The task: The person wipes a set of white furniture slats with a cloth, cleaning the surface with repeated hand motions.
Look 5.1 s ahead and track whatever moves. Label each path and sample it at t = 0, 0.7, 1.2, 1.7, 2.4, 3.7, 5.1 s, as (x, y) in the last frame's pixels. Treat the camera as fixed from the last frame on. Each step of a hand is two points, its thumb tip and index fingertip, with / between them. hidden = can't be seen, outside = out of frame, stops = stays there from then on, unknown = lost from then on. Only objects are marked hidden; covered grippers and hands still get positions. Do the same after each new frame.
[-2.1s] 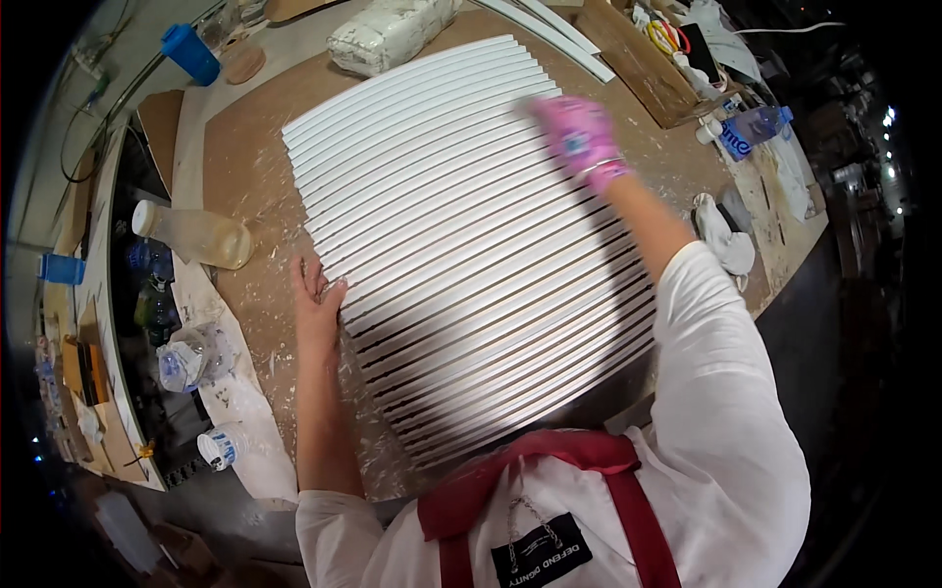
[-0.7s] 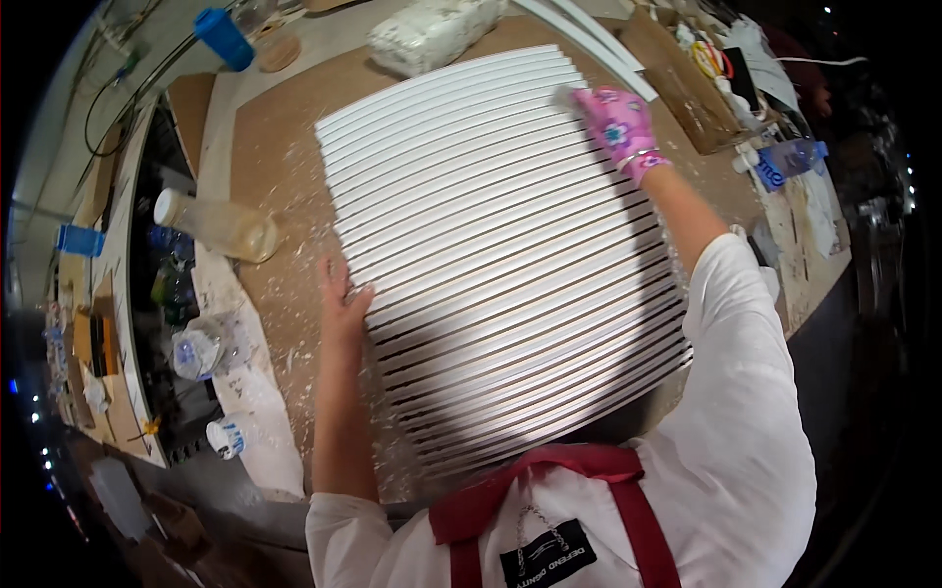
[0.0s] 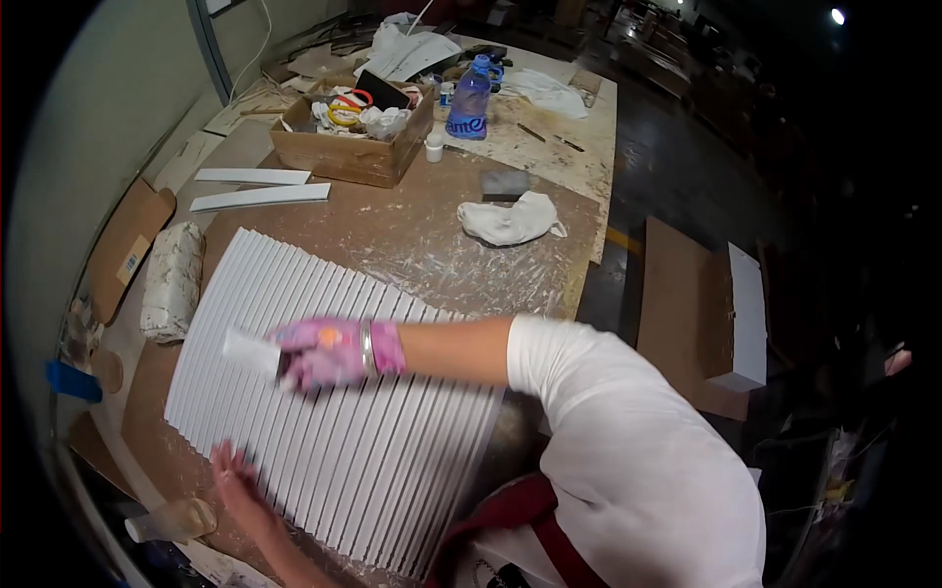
small grey sanding sponge: (252, 351) (220, 359) (180, 379) (174, 388) (166, 414) (236, 414) (234, 224)
left hand: (224, 470)/(214, 447) (224, 368)/(204, 349) (196, 386)/(179, 379) (185, 391)/(175, 393) (169, 415)/(164, 417) (231, 426)/(207, 399) (179, 419)/(173, 412)
right hand: (275, 340)/(268, 352) (278, 337)/(264, 300) (284, 324)/(269, 292) (283, 325)/(268, 295) (283, 327)/(266, 298) (238, 380)/(243, 405) (238, 228)/(238, 216)

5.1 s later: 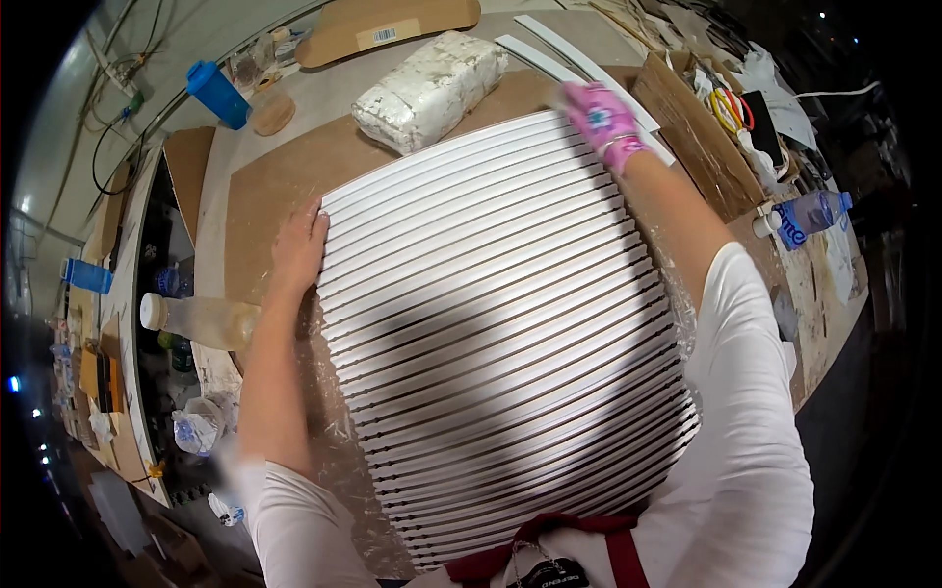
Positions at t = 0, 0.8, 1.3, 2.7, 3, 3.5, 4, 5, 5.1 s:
small grey sanding sponge: (558, 97) (579, 108) (509, 164) (489, 212) (581, 175) (437, 258) (403, 251) (607, 253) (669, 233)
left hand: (321, 219)/(318, 204) (329, 211)/(320, 197) (295, 209)/(294, 198) (314, 349)/(301, 319) (320, 343)/(308, 315) (327, 343)/(309, 315) (320, 341)/(308, 314) (321, 337)/(310, 313) (326, 332)/(314, 308)
right hand: (561, 105)/(566, 93) (576, 113)/(578, 118) (521, 172)/(540, 168) (499, 215)/(513, 221) (600, 185)/(596, 165) (461, 261)/(450, 251) (422, 253)/(415, 244) (618, 262)/(615, 246) (658, 233)/(656, 224)

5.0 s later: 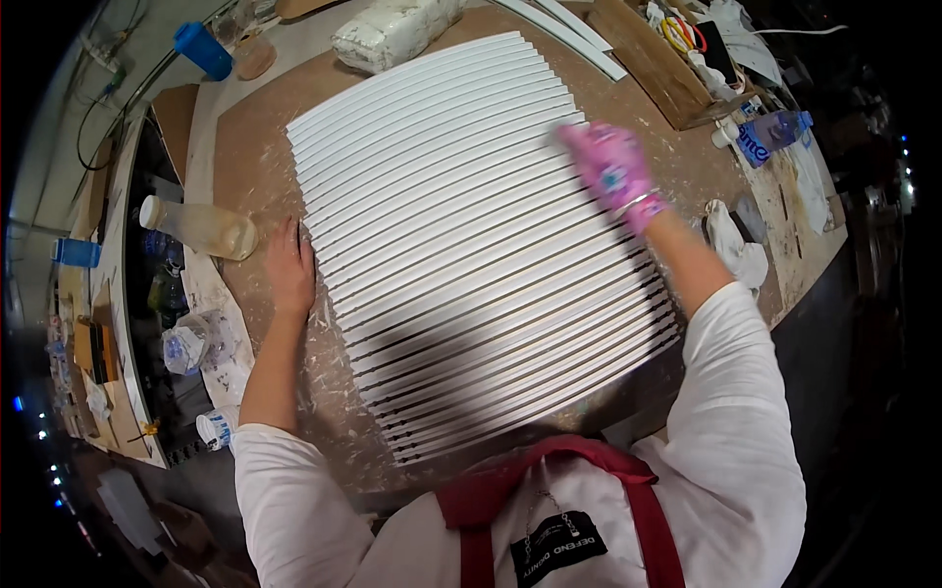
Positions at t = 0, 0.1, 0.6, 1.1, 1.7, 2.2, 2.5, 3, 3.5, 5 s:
small grey sanding sponge: (558, 135) (614, 119) (521, 166) (638, 172) (456, 231) (260, 378) stops
white wiping cloth: (737, 250) (737, 250) (737, 250) (737, 250) (737, 250) (737, 250) (715, 229) (626, 270) (694, 260) (721, 268)
left hand: (304, 241)/(294, 221) (309, 236)/(298, 216) (304, 241)/(295, 220) (314, 231)/(301, 209) (315, 279)/(305, 259) (371, 437)/(378, 437) (357, 443)/(355, 441) (482, 429)/(437, 391) unknown
right hand: (570, 148)/(568, 137) (606, 123)/(606, 119) (547, 180)/(526, 158) (641, 197)/(637, 167) (487, 238)/(476, 198) (303, 358)/(292, 336) (713, 222)/(724, 188) (660, 297)/(657, 267) (702, 269)/(698, 252) (737, 287)/(734, 265)

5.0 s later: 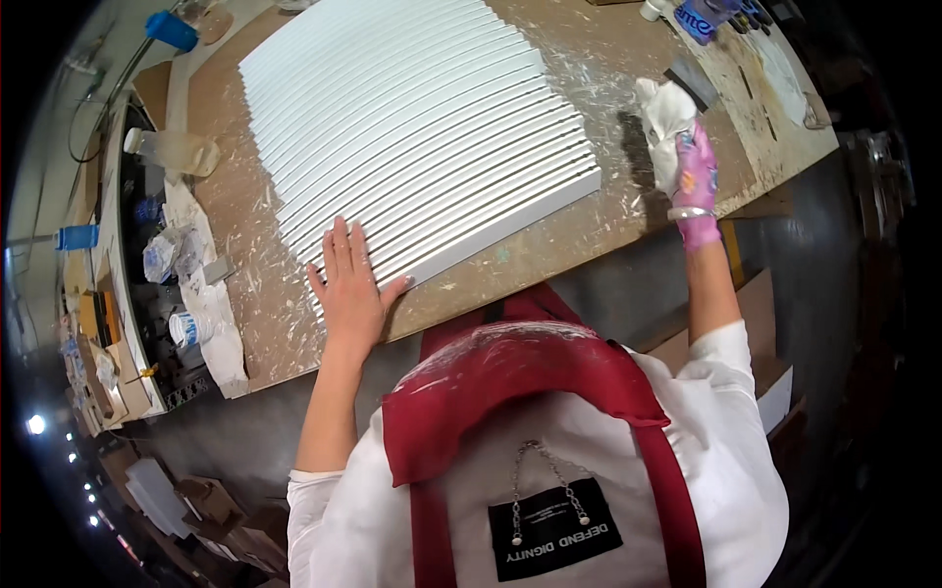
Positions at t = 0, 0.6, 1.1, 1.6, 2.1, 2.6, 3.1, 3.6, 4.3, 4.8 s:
white wiping cloth: (664, 125) (452, 225) (447, 197) (411, 271) (335, 300) (318, 281) (280, 277) (280, 224) (302, 190) (355, 139)
left hand: (404, 280)/(352, 225) (510, 232)/(499, 186) (515, 228)/(500, 178) (412, 270)/(408, 245) (364, 282)/(356, 256) (346, 264)/(347, 235) (283, 294)/(276, 275) (291, 237)/(283, 221) (350, 192)/(336, 170) (414, 145)/(396, 125)
right hand: (675, 129)/(669, 110) (521, 225)/(495, 164) (515, 222)/(502, 170) (514, 228)/(491, 166) (517, 224)/(493, 163) (514, 227)/(483, 168) (512, 232)/(483, 169) (510, 223)/(481, 165) (497, 165)/(483, 118) (497, 168)/(487, 123)

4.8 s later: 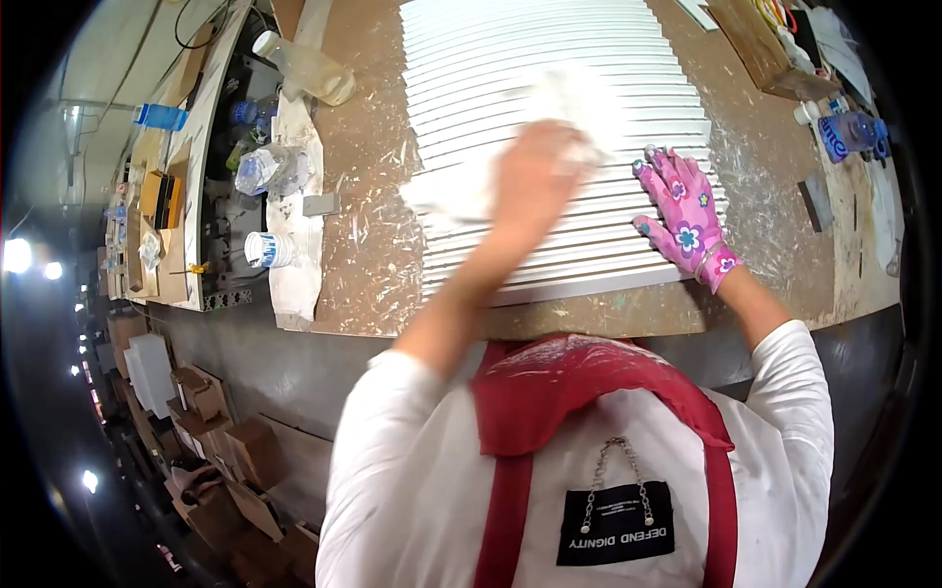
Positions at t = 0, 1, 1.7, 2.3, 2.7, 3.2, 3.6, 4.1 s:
white wiping cloth: (537, 140) (428, 134) (353, 132) (555, 116) (679, 77) (663, 47) (694, 54) (642, 37)
left hand: (588, 170)/(576, 142) (470, 148)/(478, 121) (365, 133)/(359, 127) (482, 140)/(468, 106) (489, 147)/(472, 111) (473, 96)/(461, 60) (487, 89)/(475, 61) (483, 91)/(471, 63)
right hand: (644, 219)/(650, 173) (635, 141)/(635, 103) (625, 140)/(625, 100) (552, 149)/(537, 115) (679, 105)/(673, 76) (656, 65)/(657, 40) (704, 87)/(699, 73) (671, 64)/(668, 52)

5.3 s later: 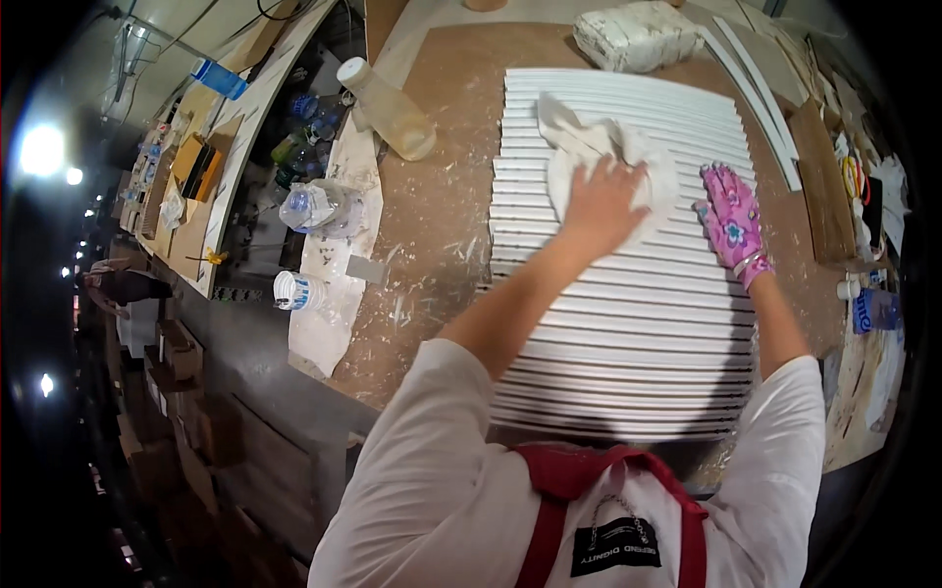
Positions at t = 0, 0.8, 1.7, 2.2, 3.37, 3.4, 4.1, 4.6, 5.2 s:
white wiping cloth: (606, 162) (457, 174) (572, 132) (596, 104) (512, 73) (505, 73) (611, 92) (616, 64) (631, 85)
left hand: (643, 207)/(639, 165) (487, 169)/(465, 147) (606, 141)/(614, 122) (653, 123)/(652, 99) (512, 82)/(503, 73) (499, 83)/(490, 75) (546, 86)/(532, 69) (536, 87)/(521, 71) (532, 88)/(520, 72)
right hand: (703, 205)/(710, 172) (697, 204)/(705, 169) (692, 166)/(699, 136) (692, 166)/(696, 135) (673, 109)/(685, 87) (673, 110)/(685, 87) (585, 102)/(579, 81) (625, 81)/(624, 71) (643, 94)/(643, 90)

